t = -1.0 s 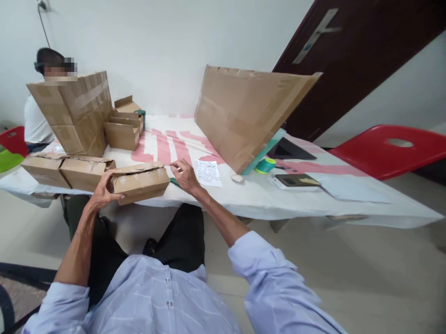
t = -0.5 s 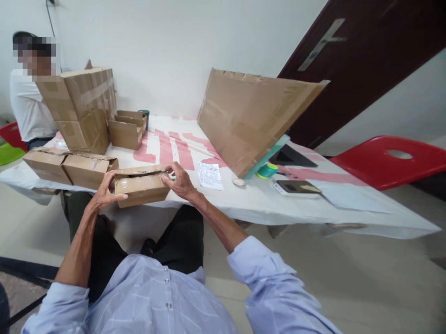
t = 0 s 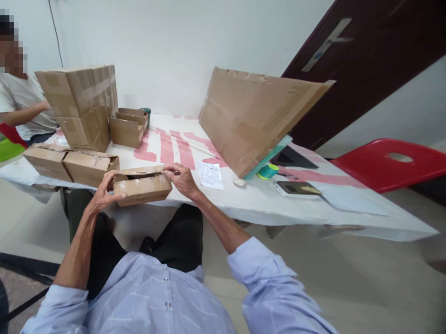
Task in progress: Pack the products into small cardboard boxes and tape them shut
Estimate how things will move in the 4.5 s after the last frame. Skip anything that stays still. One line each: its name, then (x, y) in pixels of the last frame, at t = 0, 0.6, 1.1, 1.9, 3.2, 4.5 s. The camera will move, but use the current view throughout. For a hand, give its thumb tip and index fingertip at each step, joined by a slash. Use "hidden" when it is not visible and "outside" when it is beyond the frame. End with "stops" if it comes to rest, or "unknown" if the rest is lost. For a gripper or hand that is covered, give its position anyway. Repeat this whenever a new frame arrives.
small cardboard box: (142, 186) (142, 184) (139, 182) (140, 182) (139, 180) (138, 174)
left hand: (126, 194)/(121, 174) (129, 194)/(122, 173) (130, 193)/(123, 172) (138, 187)/(134, 174) (154, 183)/(153, 171) (152, 171)/(152, 161)
right hand: (164, 172)/(162, 171) (164, 172)/(163, 169) (163, 175)/(162, 172) (159, 167)/(160, 169) (166, 168)/(169, 171) (251, 170)/(253, 168)

